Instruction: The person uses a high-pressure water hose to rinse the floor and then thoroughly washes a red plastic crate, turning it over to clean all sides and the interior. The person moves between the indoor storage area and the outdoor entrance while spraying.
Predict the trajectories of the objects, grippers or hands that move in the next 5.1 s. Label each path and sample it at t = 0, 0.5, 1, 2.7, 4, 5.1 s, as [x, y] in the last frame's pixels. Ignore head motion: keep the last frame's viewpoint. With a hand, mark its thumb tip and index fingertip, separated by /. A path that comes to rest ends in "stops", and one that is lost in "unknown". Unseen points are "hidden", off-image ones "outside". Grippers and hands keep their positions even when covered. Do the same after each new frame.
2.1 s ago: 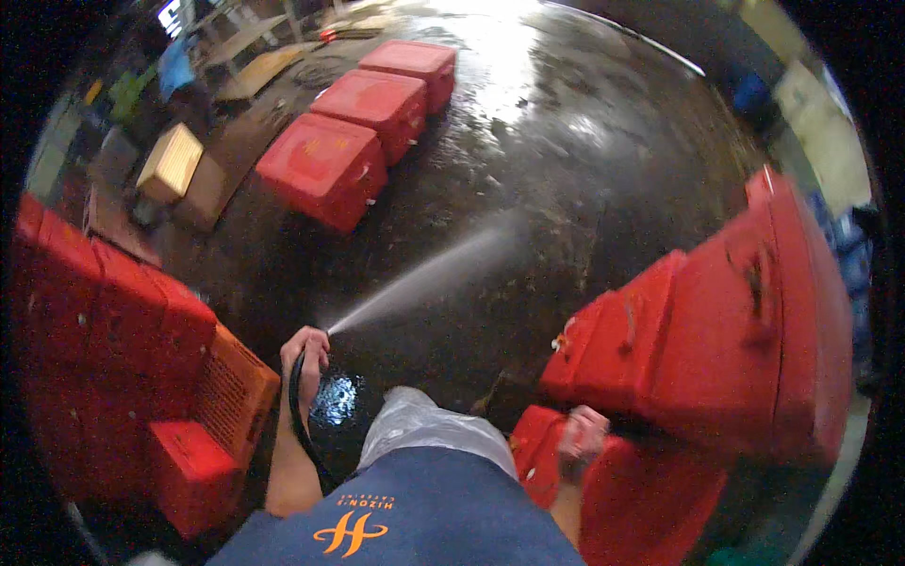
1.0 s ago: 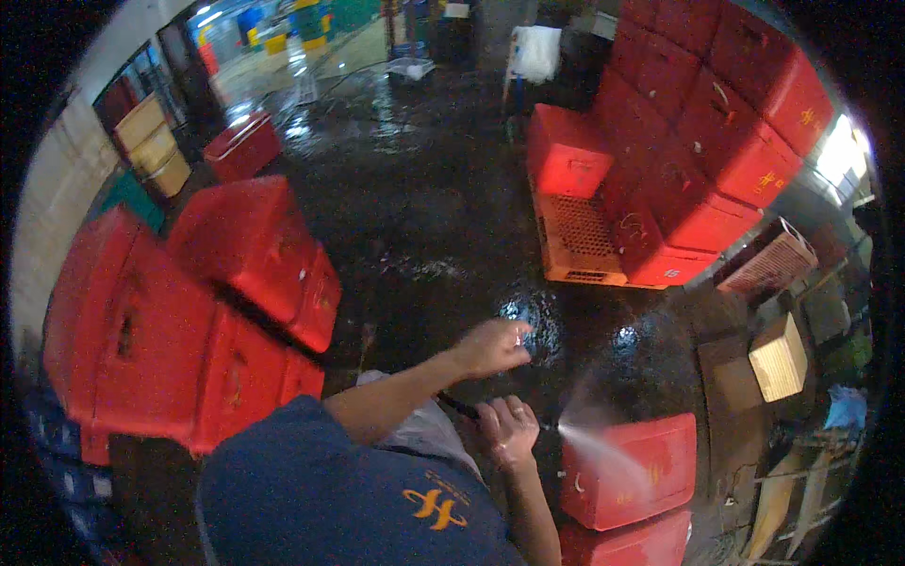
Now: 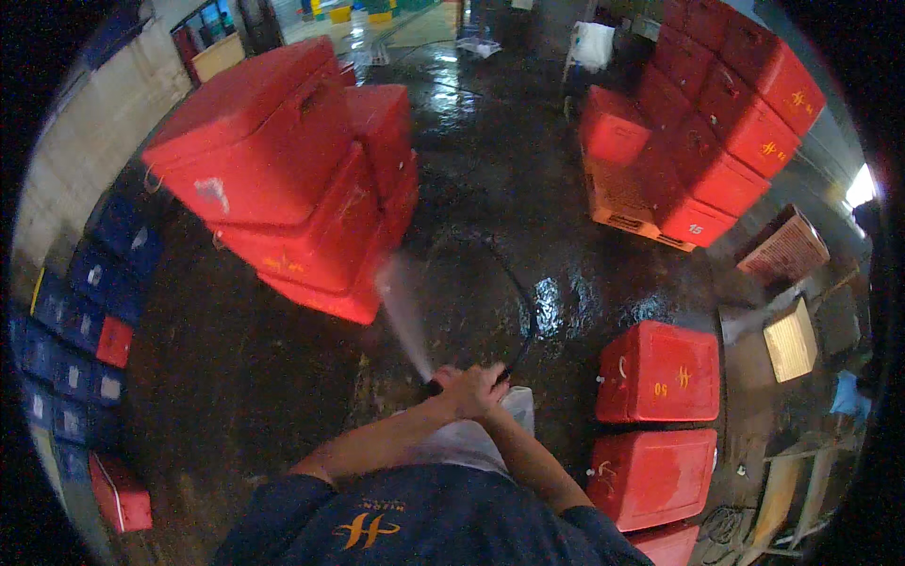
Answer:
black water hose with spray nozzle: [450, 385] [382, 517] outside hidden hidden hidden
left hand: [501, 385]/[499, 374] [441, 541]/[438, 535] outside outside unknown
right hand: [448, 392]/[448, 380] [480, 514]/[483, 506] outside unknown

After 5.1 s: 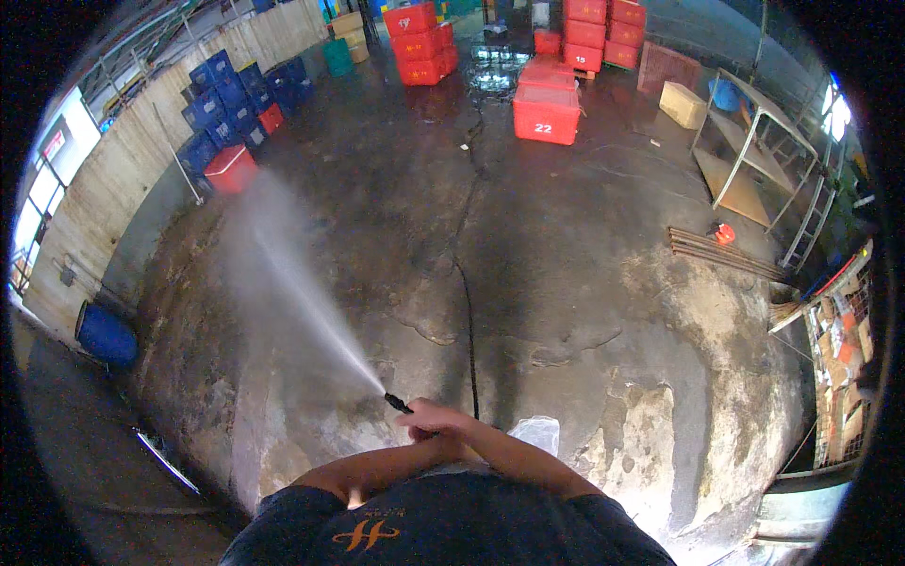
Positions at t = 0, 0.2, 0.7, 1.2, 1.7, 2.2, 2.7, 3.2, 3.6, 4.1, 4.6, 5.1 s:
black water hose with spray nozzle: [400, 406] [421, 411] [461, 504] outside outside outside outside outside outside outside hidden hidden
left hand: [484, 447]/[486, 442] [477, 474]/[482, 469] [430, 544]/[439, 529] outside outside outside outside outside outside outside unknown
right hand: [398, 416]/[406, 421] [410, 418]/[416, 432] [461, 501]/[452, 513] outside outside outside outside outside outside outside outside unknown

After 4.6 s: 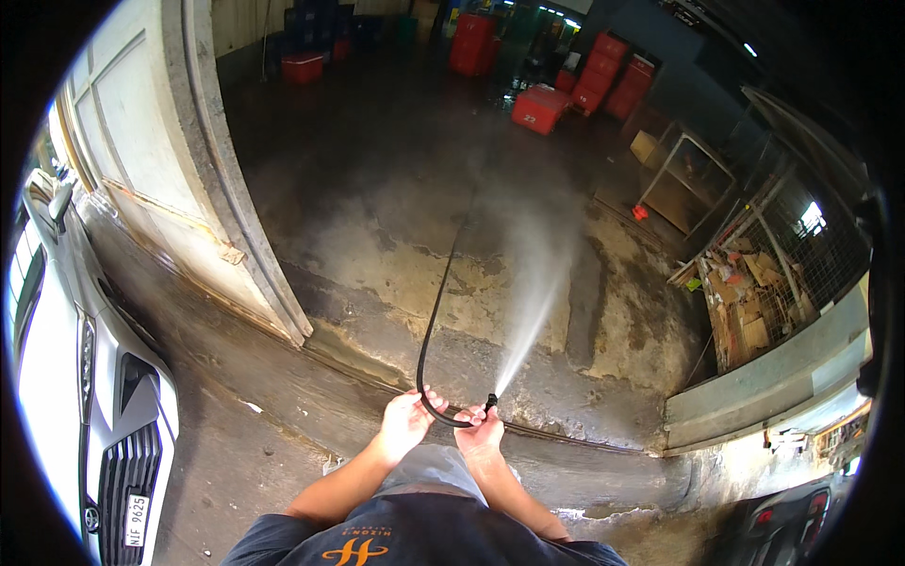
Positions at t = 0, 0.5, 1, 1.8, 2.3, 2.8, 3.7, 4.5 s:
black water hose with spray nozzle: [472, 420] [446, 464] [392, 484] outside outside outside outside outside
left hand: [418, 397]/[430, 391] [439, 480]/[438, 469] [413, 549]/[423, 541] [391, 562]/[393, 556] outside outside outside outside
right hand: [493, 407]/[482, 410] [459, 490]/[459, 484] [372, 489]/[373, 498] [407, 549]/[391, 547] outside outside outside outside

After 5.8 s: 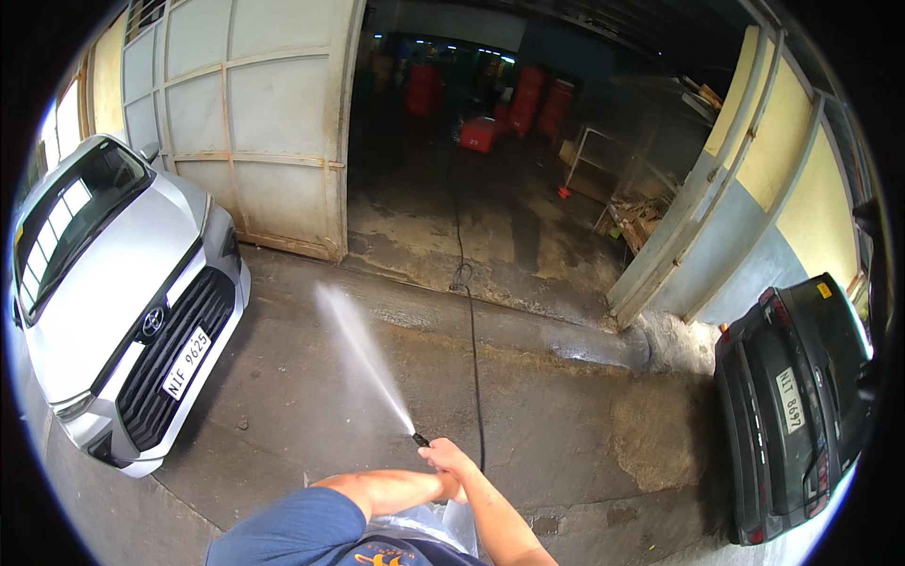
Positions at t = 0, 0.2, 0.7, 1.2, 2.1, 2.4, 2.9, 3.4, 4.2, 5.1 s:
black water hose with spray nozzle: [426, 446] [418, 454] [462, 507] [425, 550] [375, 553] [426, 547] outside outside outside outside
left hand: [470, 493]/[463, 486] [458, 516]/[461, 505] [410, 517]/[411, 520] [419, 519]/[412, 526] outside outside outside outside outside outside
right hand: [418, 446]/[426, 455] [411, 456]/[410, 467] [477, 498]/[463, 503] [440, 540]/[424, 539] [385, 561]/[392, 564] [426, 557]/[425, 560] outside outside outside outside

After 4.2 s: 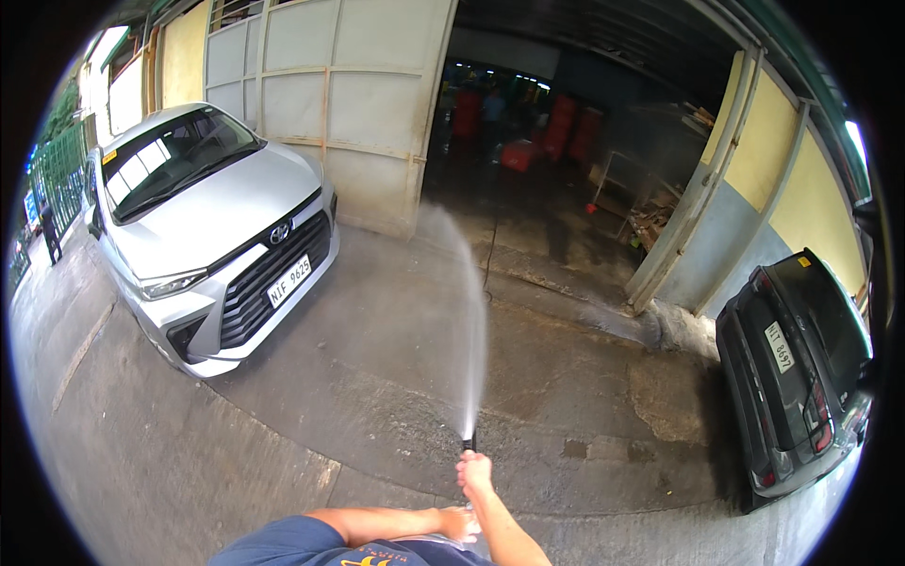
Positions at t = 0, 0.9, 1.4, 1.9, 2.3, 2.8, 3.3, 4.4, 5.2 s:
black water hose with spray nozzle: [470, 449] outside outside [334, 564] outside outside outside outside outside
left hand: [471, 537]/[479, 526] [427, 542]/[424, 543] outside outside outside outside outside outside outside
right hand: [467, 451]/[463, 457] [446, 563]/[442, 561] outside outside outside outside outside outside outside

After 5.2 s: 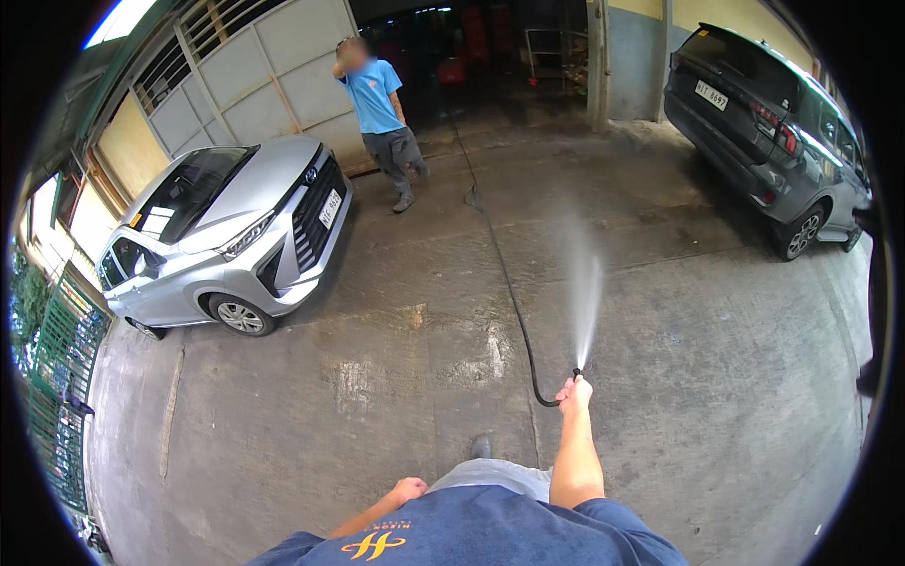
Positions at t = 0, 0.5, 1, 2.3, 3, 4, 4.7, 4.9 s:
black water hose with spray nozzle: [570, 388] [583, 417] [583, 486] [542, 557] outside [506, 289] [490, 185] [476, 156]
left hand: [426, 489]/[426, 488] [457, 461]/[454, 463] [549, 449]/[548, 459] [544, 533]/[537, 518] [550, 554]/[538, 546] [464, 485]/[458, 491] [477, 222]/[460, 195] [489, 165]/[480, 145]
right hand: [581, 373]/[572, 378] [591, 408]/[588, 408] [600, 470]/[590, 470] [541, 550]/[537, 553] outside [498, 277]/[506, 280] [483, 177]/[489, 180] [473, 159]/[475, 163]

